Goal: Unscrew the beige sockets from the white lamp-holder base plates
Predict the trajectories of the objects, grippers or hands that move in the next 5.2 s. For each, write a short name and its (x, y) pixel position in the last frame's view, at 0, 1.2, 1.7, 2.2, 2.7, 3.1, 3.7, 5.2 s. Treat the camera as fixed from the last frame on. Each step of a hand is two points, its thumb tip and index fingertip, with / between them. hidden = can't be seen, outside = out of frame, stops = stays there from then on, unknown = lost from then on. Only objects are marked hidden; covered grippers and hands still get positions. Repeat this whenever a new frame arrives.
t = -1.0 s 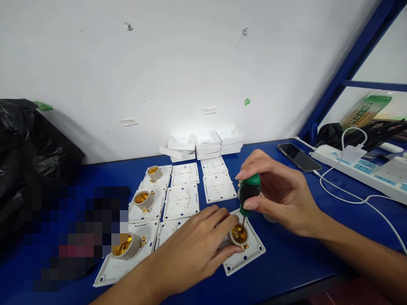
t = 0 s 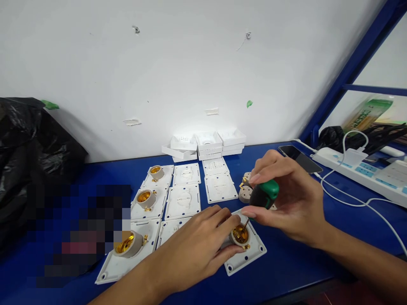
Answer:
green and black screwdriver: (261, 199) (249, 204) (271, 161) (261, 160) (260, 161) (271, 157) (207, 207) (187, 236)
beige socket with brass insert: (238, 236) (238, 233) (238, 226) (256, 218) stops
white square base plate: (244, 244) (243, 244) (244, 239) (244, 239) (244, 239) (240, 236) (225, 249) (225, 249)
left hand: (244, 252)/(243, 232) (246, 248)/(244, 228) (243, 238)/(245, 221) (263, 226)/(257, 211) (248, 228)/(252, 199) (250, 227)/(246, 222) unknown
right hand: (239, 208)/(252, 187) (261, 215)/(245, 195) (277, 140)/(269, 129) (264, 139)/(255, 134) (261, 141)/(253, 137) (270, 138)/(262, 133) (208, 221)/(176, 230) (174, 267)/(160, 267)

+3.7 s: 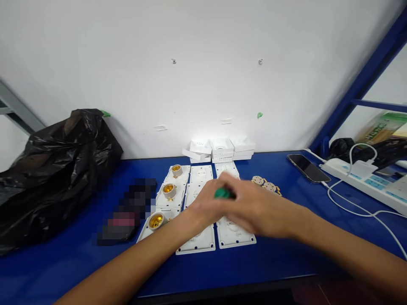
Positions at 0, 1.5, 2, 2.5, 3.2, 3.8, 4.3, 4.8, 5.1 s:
green and black screwdriver: (223, 195) (208, 213) (253, 185) (242, 191) (254, 173) (255, 174) (264, 168) (259, 188) (251, 195)
beige socket with brass insert: (157, 222) (157, 222) (161, 224) (182, 224) (242, 226) (242, 226) (242, 227) (233, 223) (233, 222)
white square base plate: (235, 230) (235, 230) (235, 230) (235, 230) (203, 228) (204, 226) (190, 215) stops
white square base plate: (156, 230) (156, 230) (162, 235) (185, 232) (242, 233) (242, 233) (244, 234) (237, 231) (237, 230)
right hand: (222, 205)/(200, 208) (199, 231)/(189, 231) (245, 170)/(239, 173) (234, 178)/(230, 178) (249, 163)/(254, 167) (250, 164)/(254, 169) (264, 154)/(273, 146) (264, 175)/(260, 175) (247, 189)/(247, 189)

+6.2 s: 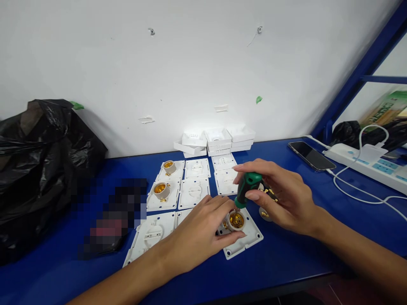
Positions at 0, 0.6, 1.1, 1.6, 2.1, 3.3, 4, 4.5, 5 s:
green and black screwdriver: (245, 190) (246, 188) (248, 189) (255, 203) (245, 192) (248, 196) stops
left hand: (244, 235)/(241, 217) (245, 236)/(241, 216) (245, 236)/(241, 217) (245, 236)/(242, 217) (246, 234)/(243, 216) (249, 236)/(242, 207) (246, 233)/(244, 209) (246, 235)/(245, 213) (245, 235)/(244, 216)
right hand: (246, 195)/(234, 171) (244, 192)/(232, 171) (245, 201)/(233, 181) (248, 215)/(235, 196) (250, 196)/(229, 174) (261, 196)/(242, 189) (258, 202)/(245, 197) (257, 192)/(241, 181) (258, 200)/(240, 188)

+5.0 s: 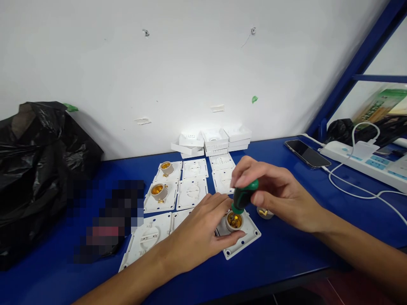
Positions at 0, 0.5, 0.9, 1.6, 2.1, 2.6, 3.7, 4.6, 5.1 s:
green and black screwdriver: (242, 196) (237, 195) (241, 189) (242, 189) (244, 189) (245, 188) (245, 196) (245, 189) (246, 186)
right hand: (254, 198)/(236, 186) (241, 212)/(225, 183) (242, 197)/(226, 168) (241, 197)/(227, 173) (239, 197)/(227, 173) (239, 194)/(229, 173) (250, 203)/(236, 188) (259, 181)/(237, 179) (262, 174)/(242, 177)

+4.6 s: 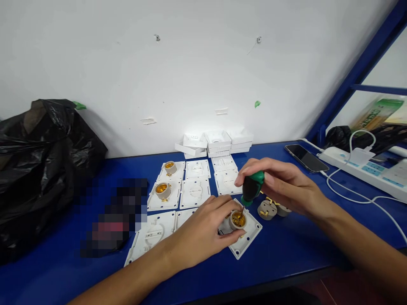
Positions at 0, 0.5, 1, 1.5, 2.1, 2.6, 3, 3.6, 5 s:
green and black screwdriver: (251, 189) (252, 187) (254, 191) (253, 188) (253, 186) (254, 177) (269, 152) (275, 145) (263, 157)
beige socket with brass insert: (237, 220) (237, 221) (238, 221) (239, 221) (239, 220) (236, 219) (234, 203) (244, 194) (252, 198)
left hand: (245, 234)/(245, 217) (248, 236)/(243, 218) (250, 234)/(243, 217) (252, 235)/(243, 219) (252, 235)/(241, 222) (248, 232)/(241, 217) (251, 216)/(240, 200) (258, 205)/(243, 194) (241, 221)/(251, 209)
right hand: (264, 182)/(244, 180) (267, 176)/(249, 178) (271, 178)/(254, 179) (267, 176)/(251, 176) (262, 182)/(246, 171) (264, 167)/(255, 155) (280, 133)/(273, 128) (281, 130)/(278, 123) (267, 142)/(263, 134)

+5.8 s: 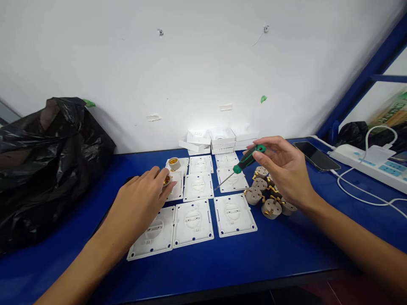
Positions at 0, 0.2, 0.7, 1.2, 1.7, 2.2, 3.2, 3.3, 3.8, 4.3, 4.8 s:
green and black screwdriver: (245, 162) (241, 163) (246, 160) (246, 162) (235, 178) (233, 174) (257, 154) (257, 154) (257, 155) (264, 167) (255, 179)
beige socket with brass insert: (165, 180) (172, 180) (189, 183) (186, 180) (172, 176) (182, 165) (200, 208) (202, 213) (234, 212) (233, 214) (232, 216)
white square base plate: (170, 188) (175, 188) (194, 190) (192, 187) (178, 183) (190, 170) (205, 221) (207, 227) (236, 220) stops
left hand: (172, 181)/(166, 185) (185, 178)/(177, 179) (201, 185)/(192, 187) (198, 178)/(189, 184) (184, 172)/(177, 176) (191, 159)/(186, 164) unknown
right hand: (253, 154)/(254, 145) (248, 158)/(250, 149) (251, 155)/(254, 147) (253, 155)/(254, 146) (243, 175)/(244, 163) (238, 177)/(240, 165) (260, 150)/(266, 143) (259, 150)/(266, 144) (258, 150)/(265, 143) (273, 156)/(272, 142) (250, 185)/(253, 165)

